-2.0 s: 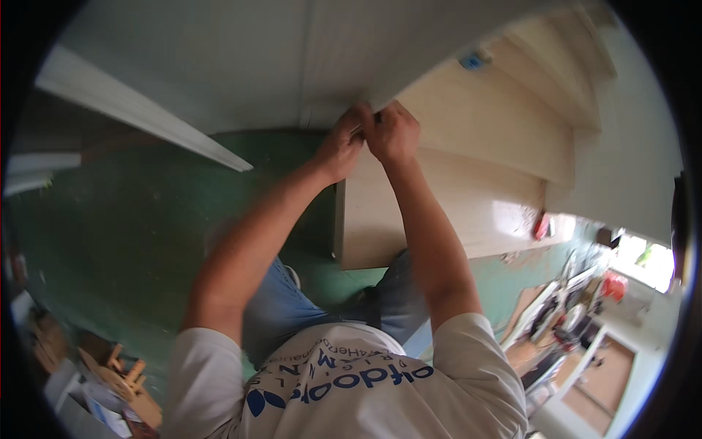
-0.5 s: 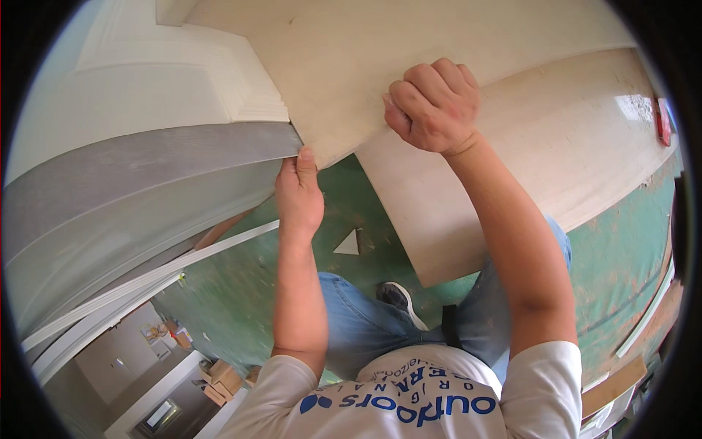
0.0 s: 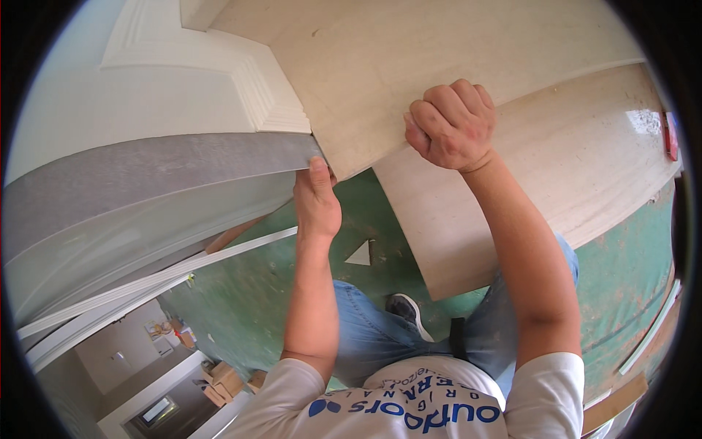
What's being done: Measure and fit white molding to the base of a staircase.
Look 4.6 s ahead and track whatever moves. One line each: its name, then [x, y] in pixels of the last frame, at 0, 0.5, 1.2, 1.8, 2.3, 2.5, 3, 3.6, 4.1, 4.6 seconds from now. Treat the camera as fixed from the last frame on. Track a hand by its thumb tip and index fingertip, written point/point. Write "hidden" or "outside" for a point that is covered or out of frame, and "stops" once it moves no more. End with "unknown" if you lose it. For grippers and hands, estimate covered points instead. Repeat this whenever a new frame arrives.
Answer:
long flat white molding board with gray back: [175, 160] [174, 166] [226, 120] [308, 65] [309, 78] [293, 100] [233, 112] [240, 116] [342, 49] [353, 76]
left hand: [312, 158]/[328, 156] [308, 159]/[320, 146] [354, 167]/[347, 137] [369, 160]/[342, 132] [368, 159]/[346, 127] [360, 162]/[345, 127] [357, 164]/[350, 133] [361, 163]/[347, 134] [377, 154]/[348, 140] [388, 145]/[357, 141]
right hand: [414, 112]/[429, 118] [415, 113]/[428, 118] [420, 102]/[423, 108] [428, 96]/[433, 101] [429, 95]/[433, 99] [426, 93]/[429, 98] [423, 98]/[426, 104] [417, 99]/[425, 105] [435, 91]/[439, 97] [455, 76]/[459, 82]

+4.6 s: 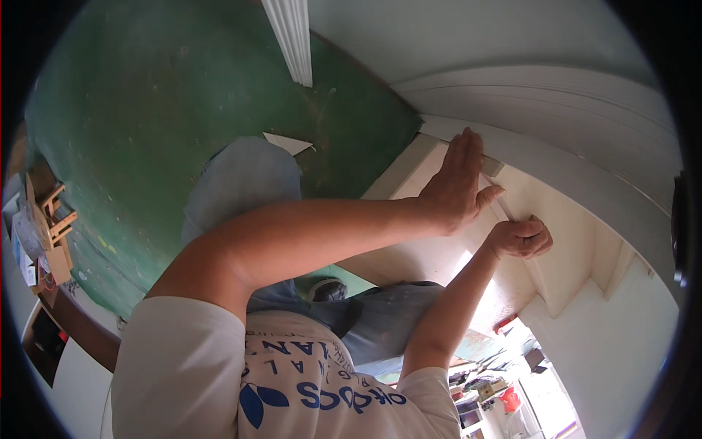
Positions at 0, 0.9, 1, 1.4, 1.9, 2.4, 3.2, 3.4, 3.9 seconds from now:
long flat white molding board with gray back: [554, 173] [566, 171] [569, 169] [569, 169] [563, 164] [560, 165] [560, 170] stops
left hand: [498, 191]/[472, 137] [494, 189]/[477, 147] [494, 186]/[477, 142] [438, 161]/[462, 135] [428, 145]/[449, 128] stops
right hand: [540, 224]/[531, 219] [541, 225]/[530, 221] [544, 217]/[534, 214] [514, 151]/[517, 161] [513, 154]/[510, 171] [515, 157]/[509, 176] stops

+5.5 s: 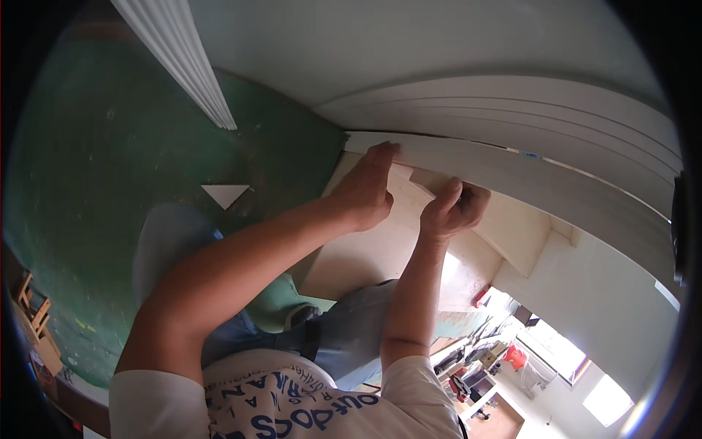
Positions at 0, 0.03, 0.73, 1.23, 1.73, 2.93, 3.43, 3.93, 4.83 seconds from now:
long flat white molding board with gray back: [510, 176] [512, 177] [521, 184] [507, 167] [433, 84] [464, 83] [509, 159] [500, 168] [506, 168]
left hand: [381, 188]/[393, 148] [381, 188]/[393, 147] [380, 191]/[392, 146] [374, 188]/[388, 146] [366, 179]/[382, 140] [374, 185]/[390, 140] [385, 196]/[387, 143] stops
right hand: [455, 171]/[456, 173] [460, 174]/[460, 172] [444, 165]/[445, 170] [486, 196]/[457, 193] [498, 191]/[467, 190] [434, 177]/[445, 169] [433, 150]/[437, 161] [447, 155]/[445, 159] [451, 152]/[445, 160]

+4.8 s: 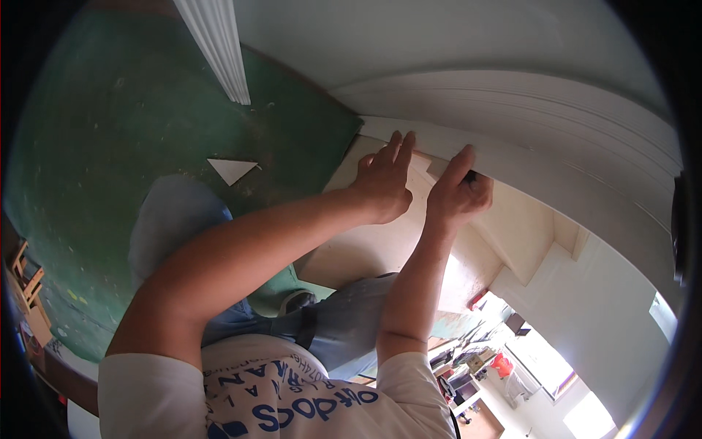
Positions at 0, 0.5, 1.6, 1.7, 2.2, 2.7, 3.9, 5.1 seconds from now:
long flat white molding board with gray back: [521, 170] [521, 175] [526, 176] [526, 174] [554, 183] [554, 189] [522, 176] [525, 177]
left hand: [399, 190]/[406, 135] [393, 184]/[406, 134] [410, 196]/[433, 145] [408, 194]/[430, 144] [402, 190]/[424, 139] [406, 187]/[425, 138] [421, 201]/[426, 142] [429, 205]/[427, 144]
right hand: [468, 147]/[461, 155] [472, 151]/[463, 161] [471, 148]/[466, 155] [464, 149]/[463, 154] [442, 146]/[458, 150] [479, 204]/[483, 210] [486, 205]/[486, 211] [488, 206]/[488, 212]

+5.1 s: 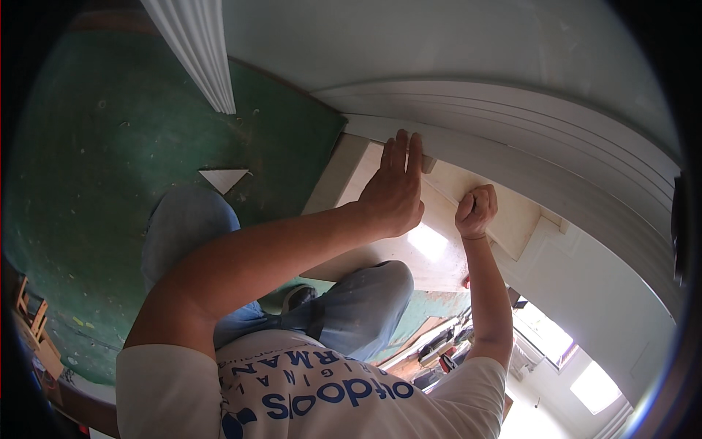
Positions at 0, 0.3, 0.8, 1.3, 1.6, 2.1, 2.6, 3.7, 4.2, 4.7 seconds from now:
long flat white molding board with gray back: [505, 165] [504, 164] [503, 163] [500, 158] [497, 152] [493, 149] [491, 144] [487, 145] hidden hidden
right hand: [472, 191]/[472, 197] [471, 190]/[472, 197] [472, 191]/[472, 196] [470, 190]/[471, 195] [469, 189]/[471, 195] [467, 188]/[469, 194] [470, 187]/[471, 194] [449, 165]/[456, 166] [438, 139]/[442, 155] [440, 137]/[440, 143]

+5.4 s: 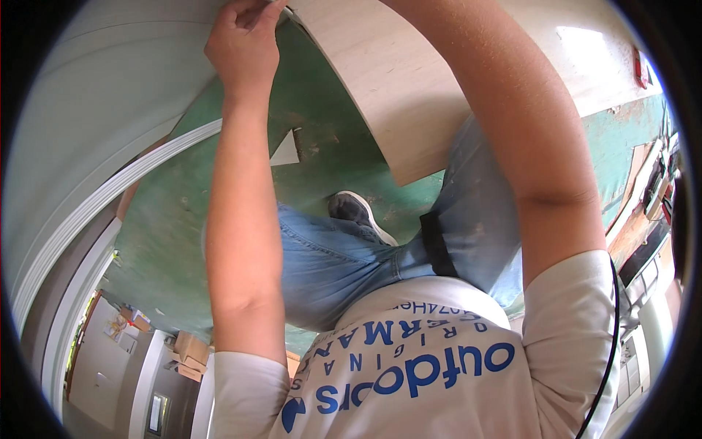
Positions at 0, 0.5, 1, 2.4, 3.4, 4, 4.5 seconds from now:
long flat white molding board with gray back: [274, 4] outside outside outside outside hidden hidden
left hand: [277, 2]/[262, 3] [282, 2]/outside outside/[267, 3] [291, 31]/outside [296, 31]/[295, 3] [322, 28]/[312, 16] [310, 15]/[314, 11]

